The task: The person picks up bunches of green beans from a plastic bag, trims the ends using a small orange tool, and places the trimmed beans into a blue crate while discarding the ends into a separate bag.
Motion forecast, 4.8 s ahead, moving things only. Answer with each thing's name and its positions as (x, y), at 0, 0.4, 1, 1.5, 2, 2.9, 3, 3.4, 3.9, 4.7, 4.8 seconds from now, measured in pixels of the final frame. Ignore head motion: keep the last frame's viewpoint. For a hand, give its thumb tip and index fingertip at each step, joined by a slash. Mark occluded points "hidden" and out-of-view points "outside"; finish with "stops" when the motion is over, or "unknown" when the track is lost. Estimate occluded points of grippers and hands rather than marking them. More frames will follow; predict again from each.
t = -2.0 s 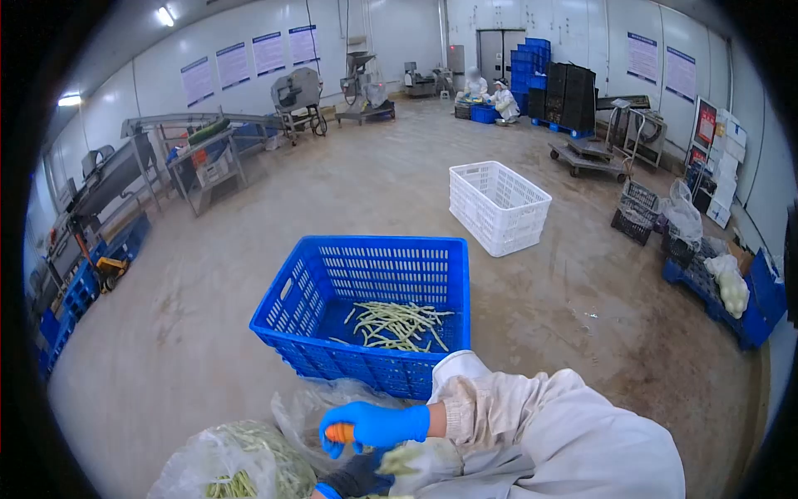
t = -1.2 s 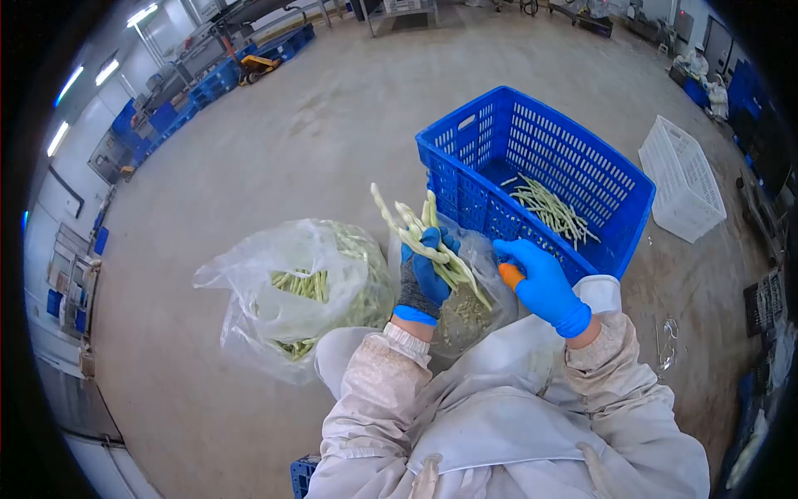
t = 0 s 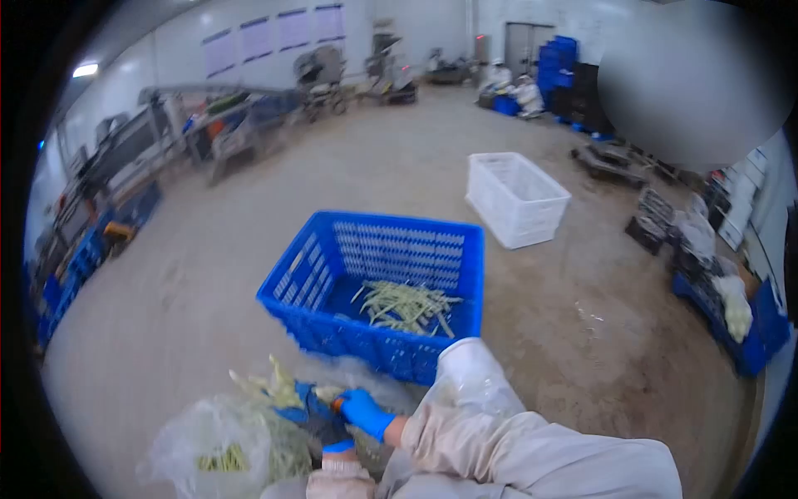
small orange trimming tool: (338, 404) (364, 416) (336, 408) (347, 391) (350, 389) (351, 347) (368, 319) (370, 406) (343, 394) (358, 380) (358, 385)
bunch of pale green beans: (287, 393) (278, 395) (281, 393) (303, 383) (298, 385) (331, 377) (326, 381) (305, 386) (311, 386) stops
left hand: (302, 385)/(278, 381) (270, 387)/(268, 383) (279, 385)/(283, 378) (289, 379)/(298, 376) (309, 376)/(306, 376) (335, 370)/(332, 363) (325, 371)/(328, 365) (292, 379)/(297, 378) (294, 382)/(301, 374) (294, 379)/(305, 362) (298, 380)/(311, 363)
right hand: (336, 402)/(334, 405) (361, 411)/(352, 399) (334, 407)/(328, 400) (338, 389)/(334, 385) (339, 388)/(337, 382) (351, 346)/(348, 344) (363, 324)/(359, 318) (360, 403)/(354, 396) (336, 392)/(330, 382) (349, 379)/(346, 378) (353, 382)/(348, 376)

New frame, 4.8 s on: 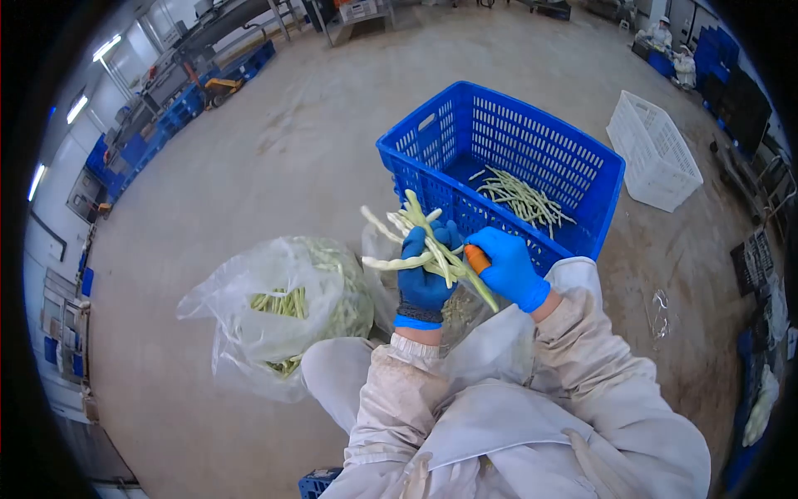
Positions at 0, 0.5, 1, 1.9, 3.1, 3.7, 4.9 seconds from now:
small orange trimming tool: (475, 257) (493, 265) (480, 282) (477, 293) (461, 262) (488, 291) (486, 299)
bunch of pale green beans: (425, 243) (409, 257) (401, 258) (418, 259) (410, 268) (400, 271) (360, 260)
left hand: (412, 229)/(432, 215) (398, 242)/(417, 223) (391, 250)/(399, 227) (424, 257)/(418, 232) (420, 277)/(423, 236) (400, 266)/(399, 235) (358, 255)/(353, 226)
right hand: (471, 252)/(467, 244) (489, 261)/(485, 238) (469, 280)/(460, 264) (468, 283)/(464, 270) (450, 256)/(442, 259) (475, 291)/(470, 295) (479, 296)/(469, 275)

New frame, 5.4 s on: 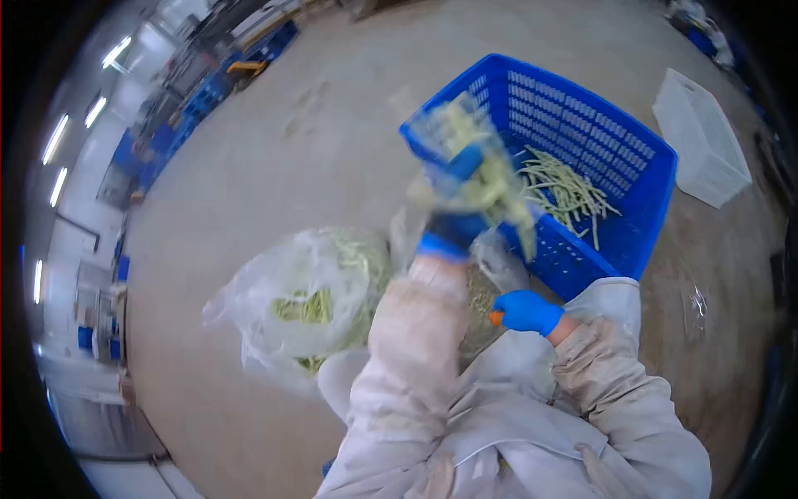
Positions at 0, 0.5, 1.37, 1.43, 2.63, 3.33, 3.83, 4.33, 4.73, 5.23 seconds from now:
small orange trimming tool: (496, 318) (499, 321) (313, 258) (315, 239) (332, 276) (342, 274) (344, 276) (369, 277) (365, 298) (296, 340)
bunch of pale green beans: (478, 168) (564, 184) stops
bunch of long green beans: hidden hidden hidden hidden hidden hidden (254, 304) (233, 321) (175, 352) (120, 368)
left hand: (503, 180)/(501, 149) (319, 292)/(317, 294) (311, 380)/(309, 367) (296, 366)/(297, 355) (325, 286)/(300, 277) (309, 307)/(307, 301) (264, 302)/(265, 301) (241, 320)/(245, 320) (182, 350)/(188, 332) (141, 390)/(139, 366)
right hand: (494, 318)/(501, 316) (496, 321)/(495, 315) (307, 262)/(305, 242) (306, 247)/(310, 223) (323, 273)/(327, 250) (331, 273)/(337, 254) (334, 274)/(335, 260) (357, 275)/(353, 261) (353, 298)/(345, 285) (280, 342)/(264, 284)

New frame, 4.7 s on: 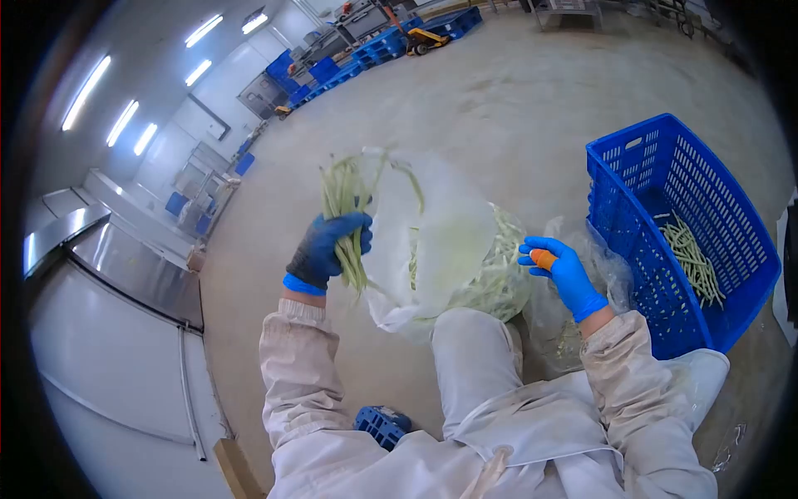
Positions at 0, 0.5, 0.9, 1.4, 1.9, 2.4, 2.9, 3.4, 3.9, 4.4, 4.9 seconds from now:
small orange trimming tool: (542, 258) (492, 256) (516, 225) (636, 251) (653, 268) (625, 357) (608, 340) (633, 329) (634, 318) (642, 307) (614, 350)
bunch of long green beans: (347, 218) (310, 185) (395, 173) (584, 235) (559, 263) (524, 257) (574, 291) (581, 298) (589, 312) (574, 313) (569, 299)
left hand: (360, 218)/(369, 209) (326, 215)/(330, 197) (419, 212)/(437, 166) (584, 229)/(605, 230) (564, 243)/(584, 225) (522, 234)/(543, 215) (586, 292)/(598, 272) (593, 310)/(600, 281) (595, 330)/(603, 321) (579, 331)/(589, 316) (580, 315)/(587, 305)
right hand: (535, 252)/(528, 241) (481, 250)/(485, 199) (496, 215)/(488, 197) (631, 241)/(623, 225) (628, 276)/(618, 248) (615, 356)/(611, 342) (600, 336)/(603, 327) (626, 319)/(623, 307) (626, 311)/(631, 292) (639, 305)/(630, 292) (609, 343)/(603, 347)

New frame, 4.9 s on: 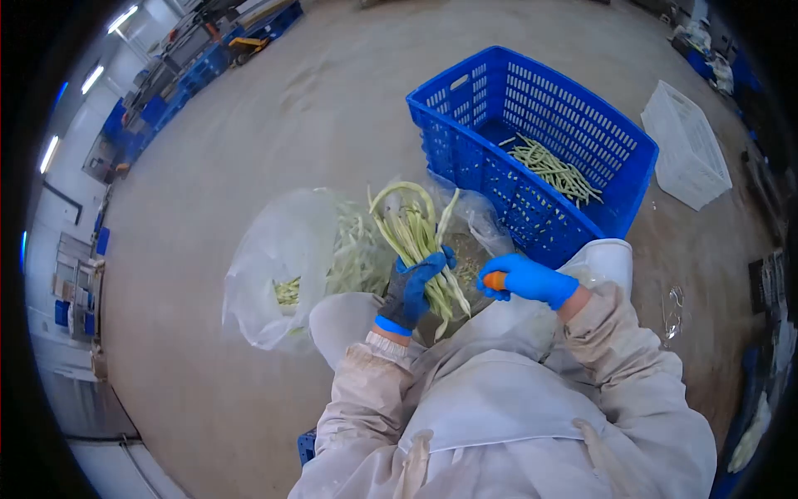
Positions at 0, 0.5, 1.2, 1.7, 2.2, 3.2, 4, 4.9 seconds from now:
small orange trimming tool: (495, 281) (519, 295) (466, 274) (476, 276) (554, 182) (495, 254) (498, 259) (489, 258)
bunch of long green beans: (421, 249) (400, 254) (393, 252) (409, 254) (434, 268) (448, 267) (443, 270) (453, 274)
left hand: (440, 261)/(445, 248) (404, 247)/(405, 222) (402, 241)/(407, 234) (421, 251)/(430, 247) (445, 272)/(455, 263) (462, 287)/(471, 259) (457, 285)/(463, 260) (471, 289)/(474, 278)
right hand: (486, 276)/(481, 282) (508, 298)/(504, 305) (466, 276)/(455, 259) (483, 278)/(469, 268) (547, 185)/(543, 172) (497, 245)/(473, 222) (492, 257)/(485, 250) (492, 256)/(486, 250)

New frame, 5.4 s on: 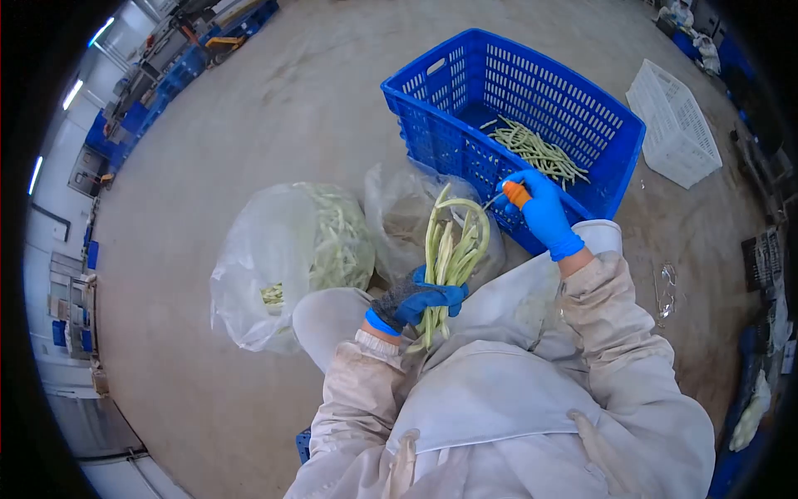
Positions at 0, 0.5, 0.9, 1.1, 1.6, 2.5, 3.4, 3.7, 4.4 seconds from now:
small orange trimming tool: (515, 193) (518, 234) (490, 257) (481, 255) (488, 258) (506, 193) (476, 228) (476, 220) (465, 219)
bunch of long green beans: (446, 268) (438, 255) (446, 263) (443, 265) (438, 263) (421, 263) (406, 258) stops
left hand: (457, 295)/(464, 279) (448, 284)/(444, 252) (457, 294)/(449, 252) (455, 299)/(452, 263) (450, 289)/(446, 267) (431, 275)/(442, 248) (422, 265)/(422, 237) (427, 269)/(425, 236) (414, 269)/(422, 233)
right hand: (503, 188)/(501, 188) (514, 230)/(497, 215) (489, 246)/(459, 221) (482, 252)/(458, 239) (497, 256)/(478, 251) (488, 203)/(481, 196) (479, 227)/(462, 202) (464, 222)/(455, 213) (457, 219)/(443, 204)

